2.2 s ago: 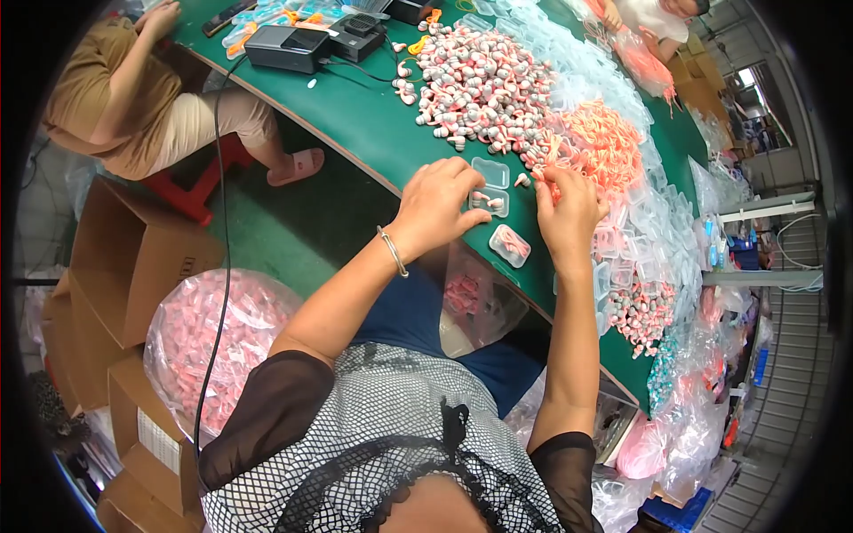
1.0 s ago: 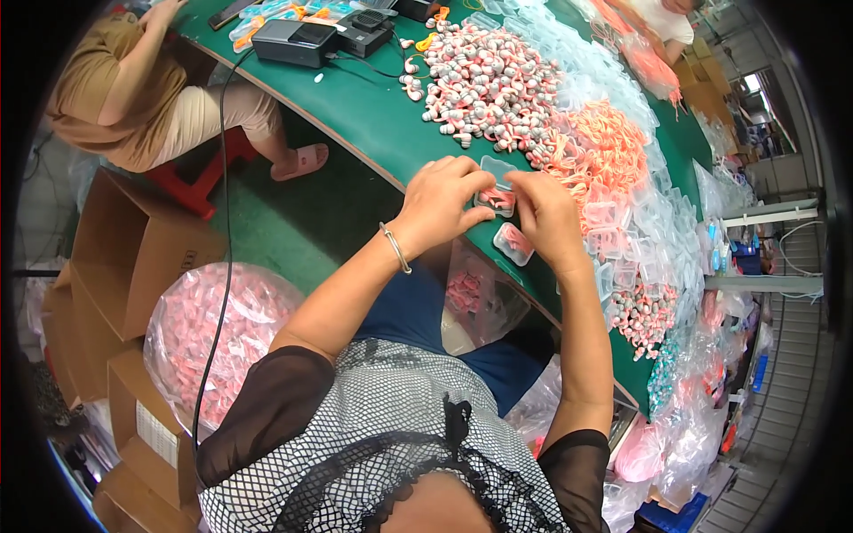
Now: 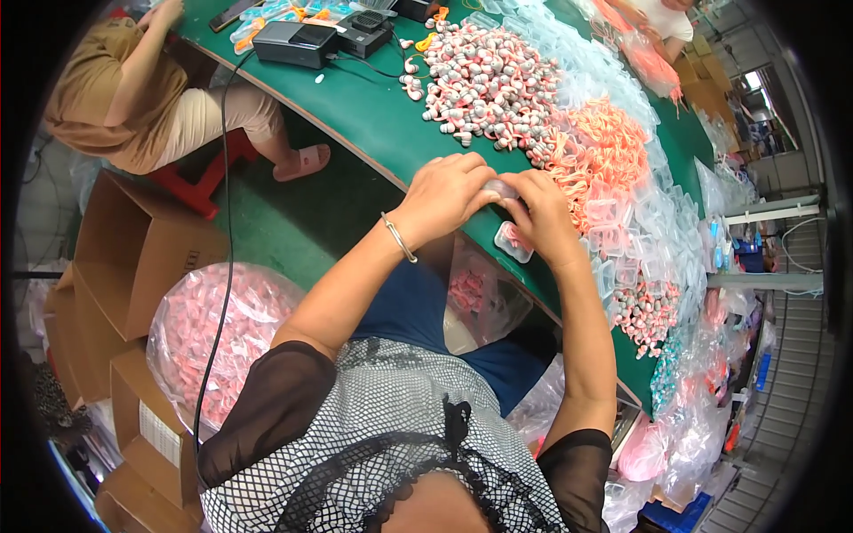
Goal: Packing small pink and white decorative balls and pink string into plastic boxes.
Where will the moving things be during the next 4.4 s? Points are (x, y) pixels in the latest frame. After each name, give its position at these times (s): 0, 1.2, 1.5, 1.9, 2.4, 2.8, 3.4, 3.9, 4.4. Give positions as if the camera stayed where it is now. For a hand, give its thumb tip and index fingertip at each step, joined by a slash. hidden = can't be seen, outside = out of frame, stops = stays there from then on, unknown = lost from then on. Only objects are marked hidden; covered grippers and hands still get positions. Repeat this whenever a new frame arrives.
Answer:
clear hinged plastic box: (500, 191) hidden hidden hidden (454, 175) stops
clear plastic box with pink contents: (513, 243) (499, 227) (487, 216) (485, 212) (485, 212) (485, 212) (485, 212) hidden hidden
clear hinged plastic box: hidden (605, 221) (594, 214) (537, 226) (532, 233) (532, 233) (532, 233) (532, 233) (531, 242)
pink and white ball piece: hidden (528, 177) (528, 177) (528, 177) (528, 176) (527, 176) (527, 175) (520, 237) (514, 237)
pink and white ball piece: hidden hidden hidden hidden hidden (626, 311) (627, 293) (528, 243) hidden
left hand: (494, 195)/(491, 176) (490, 239)/(500, 206) (479, 228)/(487, 194) (487, 192)/(496, 171) (511, 167)/(514, 164) (515, 168)/(518, 165) (524, 178)/(526, 170) (513, 235)/(514, 227) (502, 248)/(523, 225)
right hand: (502, 201)/(505, 181) (610, 222)/(619, 204) (597, 223)/(603, 203) (550, 250)/(546, 244) (588, 270)/(584, 256) (629, 315)/(631, 309) (629, 296)/(631, 295) (525, 254)/(534, 249) (535, 246)/(542, 244)

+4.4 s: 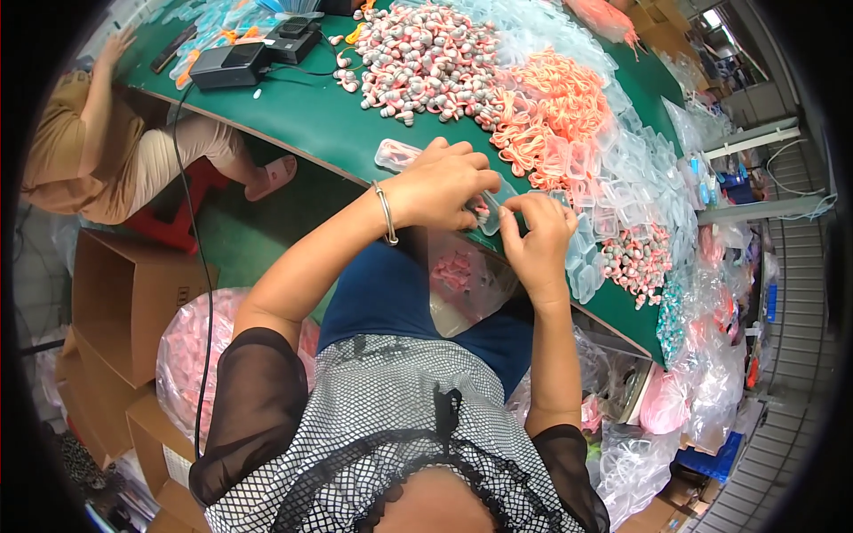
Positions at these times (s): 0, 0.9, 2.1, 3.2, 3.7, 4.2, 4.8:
clear hinged plastic box: (493, 209) (494, 200) (489, 203) (490, 202) (490, 204) (491, 199) (463, 191)
pink string bundle: hidden (513, 159) (488, 201) (491, 201) (491, 203) hidden hidden
left hand: (469, 221)/(486, 194) (472, 222)/(475, 198) (474, 218)/(485, 190) (473, 214)/(487, 180) (475, 210)/(494, 179) (483, 208)/(482, 193) (445, 210)/(454, 162)
right hand: (502, 212)/(508, 209) (527, 161)/(525, 157) (498, 204)/(501, 197) (509, 191)/(517, 173) (506, 203)/(515, 189) (500, 211)/(501, 189) (458, 203)/(468, 173)

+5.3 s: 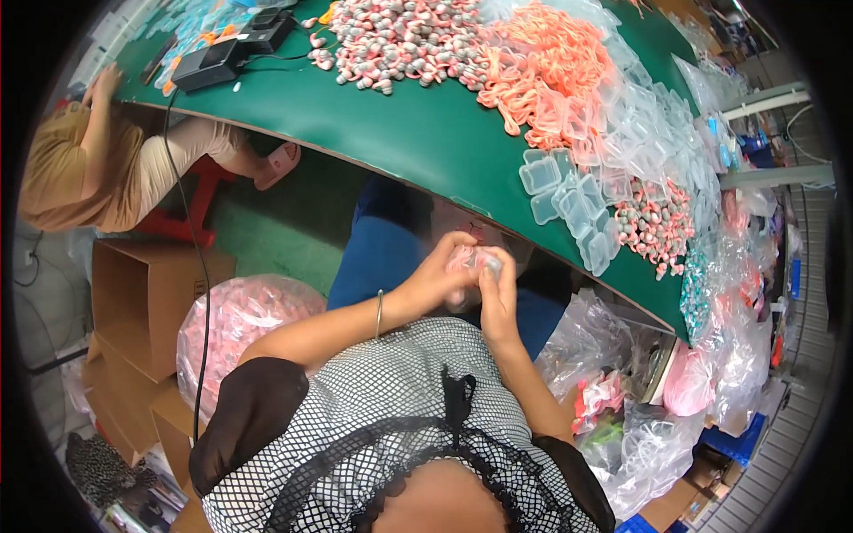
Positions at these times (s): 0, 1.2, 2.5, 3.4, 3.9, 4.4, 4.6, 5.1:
clear hinged plastic box: hidden hidden (583, 204) (486, 163) stops
pink and white ball piece: hidden hidden hidden hidden hidden hidden (451, 86) (451, 116)
left hand: (474, 268)/(473, 241) (501, 280)/(501, 272) (499, 119)/(499, 113) (464, 102)/(468, 99) (460, 84)/(467, 68) (454, 69)/(454, 64) (443, 78)/(443, 75) (445, 118)/(451, 104)
right hand: (484, 266)/(480, 247) (487, 295)/(486, 281) (559, 233)/(562, 222) (498, 168)/(505, 164) (577, 205)/(580, 195) (639, 234)/(641, 229) (627, 230)/(630, 225) (621, 224)/(622, 217)

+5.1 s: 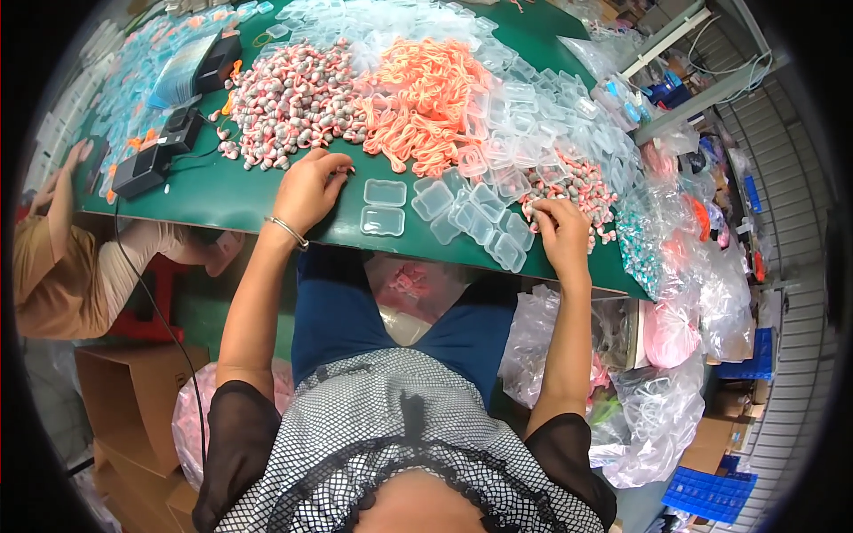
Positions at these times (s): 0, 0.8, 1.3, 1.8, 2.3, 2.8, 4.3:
pink string bundle: hidden hidden hidden (402, 152) (377, 213) (377, 221) (368, 214)
pink and white ball piece: (349, 171) (380, 216) (378, 225) (383, 217) hidden hidden hidden
pink and white ball piece: (532, 211) (392, 218) (392, 227) (396, 221) hidden hidden hidden
left hand: (343, 174)/(346, 160) (377, 227)/(377, 213) (380, 240)/(377, 219) (382, 238)/(381, 201) (370, 239)/(362, 202) stops
right hand: (535, 215)/(533, 208) (395, 227)/(397, 210) (395, 235)/(398, 218) (402, 161)/(411, 155) (391, 213)/(391, 204) (387, 191)/(385, 174) (381, 213)/(375, 206)

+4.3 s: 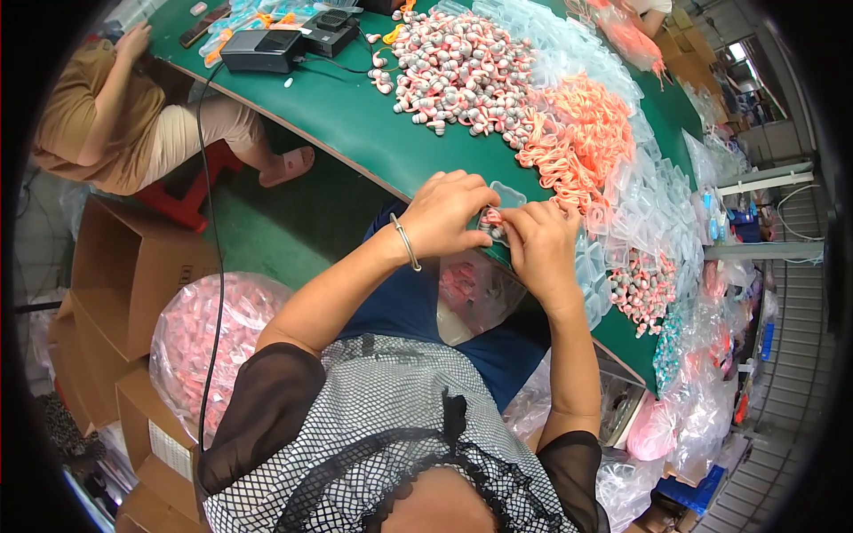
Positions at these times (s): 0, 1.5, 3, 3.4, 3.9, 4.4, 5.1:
clear hinged plastic box: (498, 213) (479, 204) hidden (473, 176) stops
clear hinged plastic box: hidden (561, 247) (516, 220) stops
pink string bundle: (492, 217) (481, 202) hidden hidden hidden hidden hidden
pink and white ball piece: hidden hidden hidden hidden (494, 149) (496, 153) (501, 229)
pink and white ball piece: hidden hidden hidden hidden (613, 290) (615, 276) (508, 229)
left hand: (483, 242)/(493, 204) (462, 218)/(474, 194) (489, 238)/(499, 230) (507, 137)/(509, 134) (491, 155)/(494, 150) (486, 157)/(492, 151) (495, 225)/(496, 223)
right hand: (507, 224)/(505, 214) (566, 234)/(579, 208) (556, 262)/(571, 239) (592, 271)/(602, 258) (618, 295)/(622, 288) (619, 282)/(623, 280) (513, 241)/(517, 235)

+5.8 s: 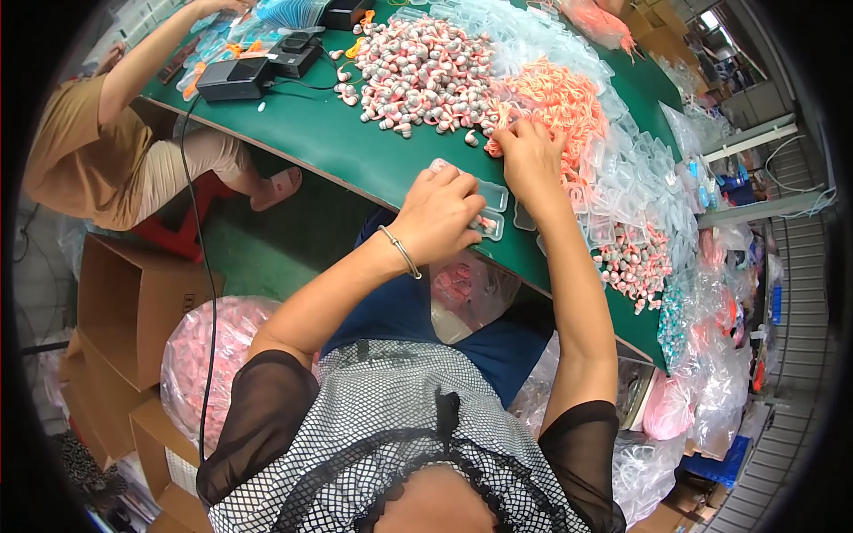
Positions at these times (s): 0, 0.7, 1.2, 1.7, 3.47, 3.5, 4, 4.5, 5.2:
clear hinged plastic box: (489, 212) (486, 210) (487, 211) (489, 215) (466, 209) (465, 209) (452, 208) stops
clear hinged plastic box: (525, 216) hidden hidden hidden (521, 207) (518, 207) (505, 203) (504, 204) (495, 179)
pink string bundle: (497, 144) (483, 213) (485, 217) (485, 220) hidden hidden (452, 207) stops
left hand: (470, 237)/(478, 207) (471, 240)/(478, 205) (473, 240)/(481, 206) (473, 241)/(475, 206) (465, 220)/(469, 188) (466, 219)/(469, 187) (469, 150)/(473, 138) (479, 146)/(478, 146) (455, 143)/(460, 144)
right hand: (507, 142)/(500, 136) (498, 221)/(499, 214) (504, 198)/(502, 182) (505, 204)/(511, 191) (513, 230)/(518, 215) (508, 230)/(513, 215) (512, 224)/(517, 203) (522, 221)/(521, 213) (473, 196)/(485, 191)

